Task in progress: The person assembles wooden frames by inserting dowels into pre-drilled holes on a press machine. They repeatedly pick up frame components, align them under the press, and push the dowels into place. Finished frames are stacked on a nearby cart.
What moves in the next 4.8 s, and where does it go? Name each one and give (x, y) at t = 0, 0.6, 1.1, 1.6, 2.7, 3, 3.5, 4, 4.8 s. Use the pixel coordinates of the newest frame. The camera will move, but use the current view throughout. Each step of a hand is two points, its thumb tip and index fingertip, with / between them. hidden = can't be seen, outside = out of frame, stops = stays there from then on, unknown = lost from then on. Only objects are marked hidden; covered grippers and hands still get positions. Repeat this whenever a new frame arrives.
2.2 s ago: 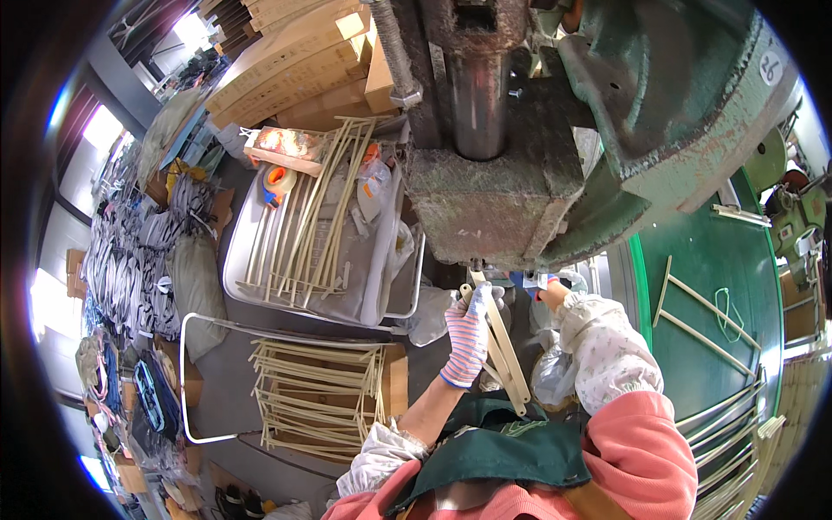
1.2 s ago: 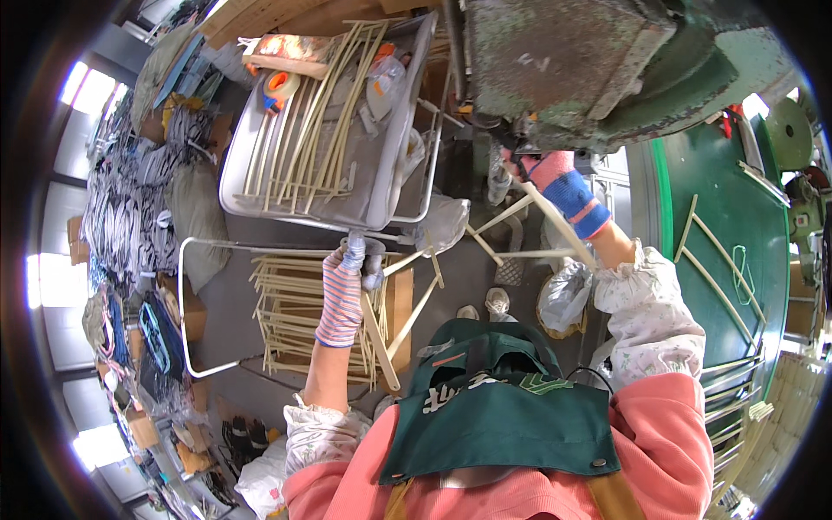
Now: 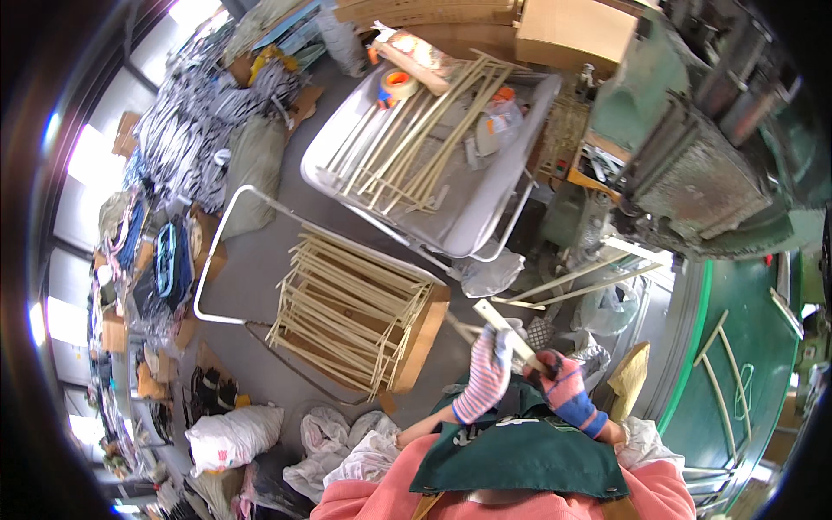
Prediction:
beige two-rod frame section: (510, 335) (546, 307) (545, 298) (545, 288) (568, 259) (570, 249) (576, 244) (460, 280) (484, 418)
beige two-rod frame section: (578, 279) (559, 300) (599, 317) (608, 300) (615, 293) (619, 286) (629, 281) (521, 348) (470, 455)
left hand: (509, 338)/(515, 328) (570, 261)/(571, 274) (595, 258)/(590, 263) (598, 250)/(597, 263) (558, 264)/(552, 279) (556, 253)/(544, 268) (558, 251)/(548, 266) (478, 258)/(463, 247) (357, 336)/(355, 338)
right hand: (531, 376)/(529, 362) (572, 278)/(584, 268) (595, 271)/(593, 266) (601, 285)/(606, 267) (619, 291)/(613, 278) (622, 300)/(615, 304) (630, 296)/(624, 304) (602, 339)/(590, 325) (669, 399)/(635, 414)

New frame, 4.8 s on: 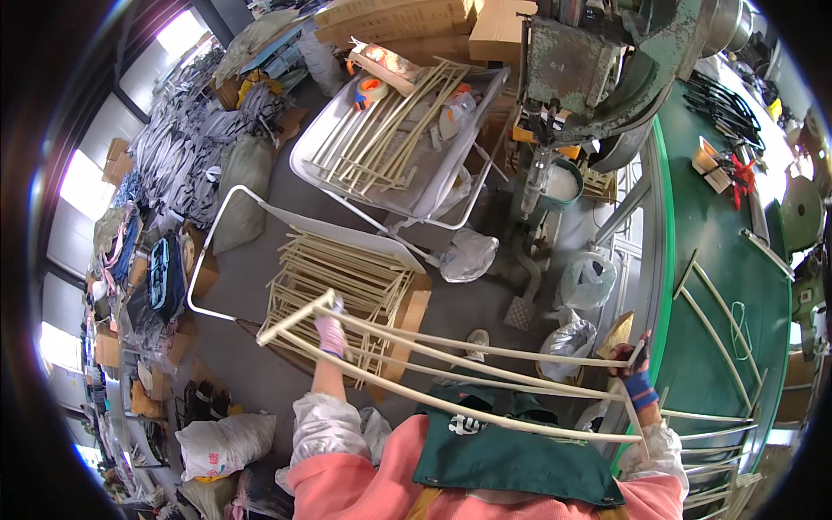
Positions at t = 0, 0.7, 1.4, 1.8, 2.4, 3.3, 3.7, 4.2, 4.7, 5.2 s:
beige two-rod frame section: (462, 364) (498, 315) (521, 256) (528, 222) (516, 219) (511, 248) (509, 247) (516, 232) (515, 233) (516, 224)
beige two-rod frame section: (449, 396) (513, 271) (578, 211) (575, 200) (561, 190) (561, 190) (561, 190) (561, 190) (559, 207) (566, 209)
left hand: (339, 300)/(337, 303) (602, 338)/(606, 323) (524, 201)/(533, 203) (550, 177)/(549, 179) (542, 176)/(547, 177) (527, 215)/(533, 210) (525, 227)/(531, 226) (530, 200)/(533, 188) (529, 198)/(529, 181) (529, 188)/(532, 175)
right hand: (654, 331)/(620, 351) (613, 243)/(602, 273) (574, 211)/(569, 211) (559, 190)/(554, 189) (544, 221)/(544, 217) (563, 225)/(561, 222) (580, 233)/(576, 230) (547, 187)/(540, 181) (543, 197)/(540, 181) (535, 200)/(533, 191)

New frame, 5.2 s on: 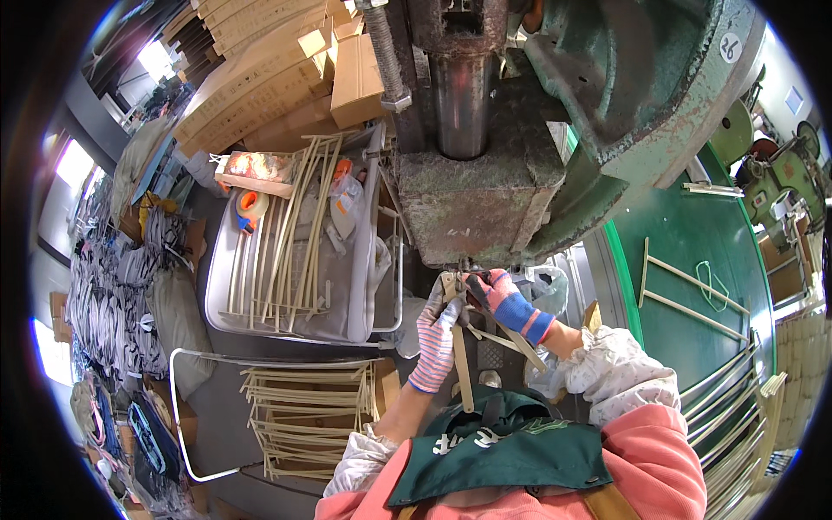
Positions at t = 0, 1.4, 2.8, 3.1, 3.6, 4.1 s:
beige two-rod frame section: (459, 347) (436, 353) (416, 468) (438, 516) (437, 476) (423, 469)
beige two-rod frame section: (508, 328) (516, 314) (457, 491) outside (412, 501) (513, 489)
left hand: (457, 301)/(455, 282) (461, 304)/(460, 278) (418, 481)/(370, 435) (333, 462)/(333, 459) outside (395, 509)/(362, 493)
right hand: (465, 292)/(460, 278) (482, 277)/(477, 275) (476, 450)/(458, 438) (582, 444)/(606, 423) (569, 318)/(563, 314) (538, 419)/(538, 410)

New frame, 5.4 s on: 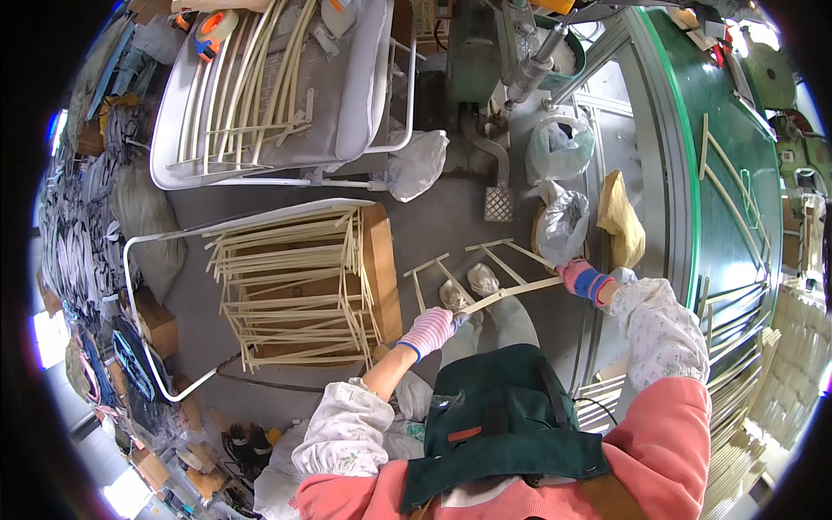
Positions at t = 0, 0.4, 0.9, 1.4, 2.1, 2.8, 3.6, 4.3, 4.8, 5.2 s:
beige two-rod frame section: (451, 296) (451, 294) (444, 285) (459, 284) (446, 291) (502, 260) (517, 306) (473, 228) (538, 165) (542, 147)
beige two-rod frame section: (523, 273) (522, 272) (529, 266) (541, 268) (548, 275) (553, 267) (603, 233) (624, 226) (642, 134) (618, 125)
left hand: (464, 317)/(444, 328) (469, 317)/(448, 327) (479, 306)/(459, 321) (494, 308)/(476, 321) (472, 299)/(468, 303) (428, 346)/(413, 326) (256, 229)/(279, 225) (537, 264)/(519, 229) (550, 85)/(554, 85) (547, 64)/(549, 64)
right hand: (562, 277)/(560, 273) (563, 276)/(562, 273) (569, 271)/(567, 263) (581, 272)/(582, 267) (512, 292)/(511, 281) (564, 283)/(571, 272) (722, 339)/(716, 337) (596, 193)/(574, 174) (597, 60)/(578, 52) (577, 55)/(564, 58)

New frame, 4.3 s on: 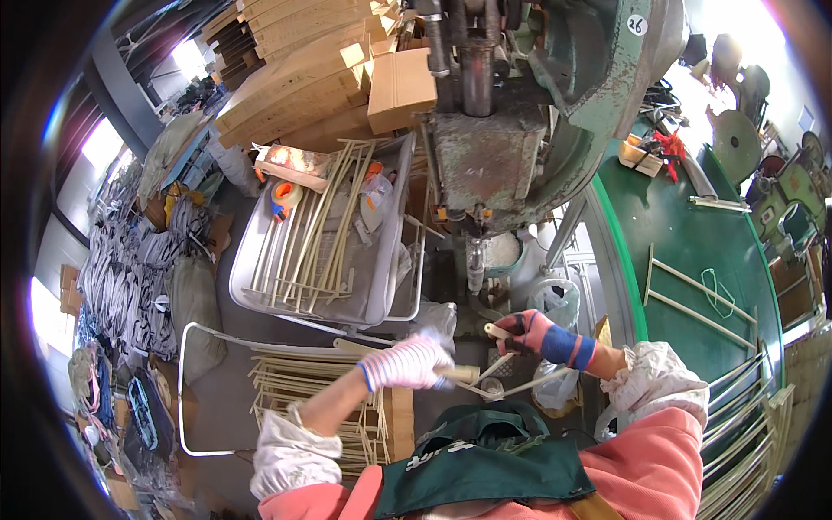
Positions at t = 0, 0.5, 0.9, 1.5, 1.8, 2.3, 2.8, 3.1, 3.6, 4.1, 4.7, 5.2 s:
beige two-rod frame section: (422, 364) (466, 329) (470, 319) (473, 339) (473, 336) (468, 315) (466, 312) (467, 310) (458, 311) (448, 306) (446, 306) (450, 278)
beige two-rod frame section: (526, 361) (525, 304) (518, 300) (510, 303) (510, 303) (510, 303) (509, 313) (512, 310) (516, 295) (514, 297) (512, 305) (509, 272)
left hand: (455, 382)/(449, 366) (473, 285)/(478, 284) (474, 271)/(476, 271) (477, 294)/(481, 292) (478, 307)/(477, 289) (472, 287)/(467, 266) (472, 282)/(469, 261) (472, 276)/(472, 256) (470, 273)/(469, 251) (466, 268)/(471, 252) (472, 271)/(477, 266) (434, 308)/(440, 315)
right hand: (499, 344)/(489, 335) (492, 268)/(486, 263) (491, 262)/(485, 265) (497, 263)/(494, 258) (503, 264)/(499, 260) (503, 261)/(490, 258) (491, 278)/(484, 263) (485, 276)/(478, 260) (483, 254)/(478, 274) (484, 260)/(476, 277) (488, 268)/(481, 269) (535, 295)/(530, 292)

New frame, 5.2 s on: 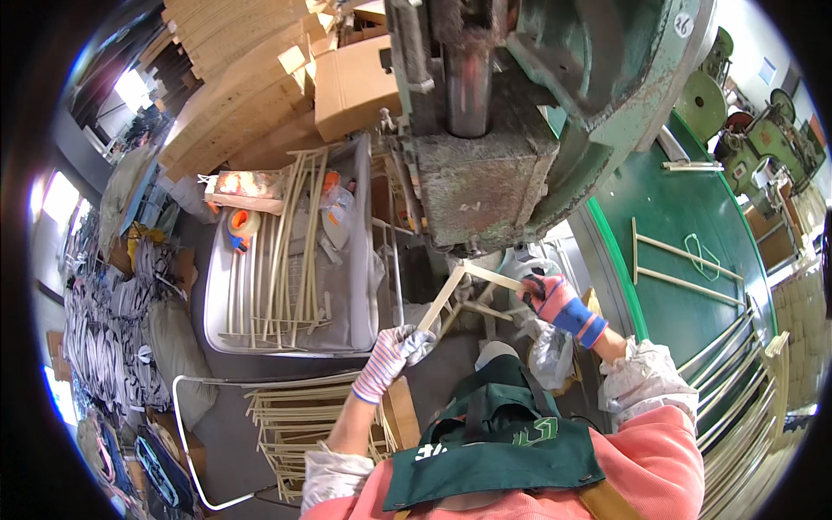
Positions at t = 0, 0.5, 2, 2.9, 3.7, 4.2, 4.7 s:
beige two-rod frame section: (439, 302) (433, 297) (439, 505) (324, 455) (321, 448) hidden hidden
beige two-rod frame section: (501, 283) (503, 279) (433, 469) (323, 443) (321, 433) hidden hidden
beige two-rod frame section: hidden hidden hidden hidden hidden (714, 354) (703, 335)
left hand: (428, 335)/(434, 340) (413, 325)/(416, 338) (449, 445)/(417, 446) (324, 434)/(324, 434) (346, 442)/(338, 444) (453, 396)/(448, 389) (629, 286)/(636, 263)
right hand: (529, 299)/(524, 297) (528, 288)/(525, 285) (608, 416)/(559, 358) (403, 438)/(406, 443) (407, 436)/(408, 432) (656, 373)/(672, 369) (657, 380)/(662, 371)

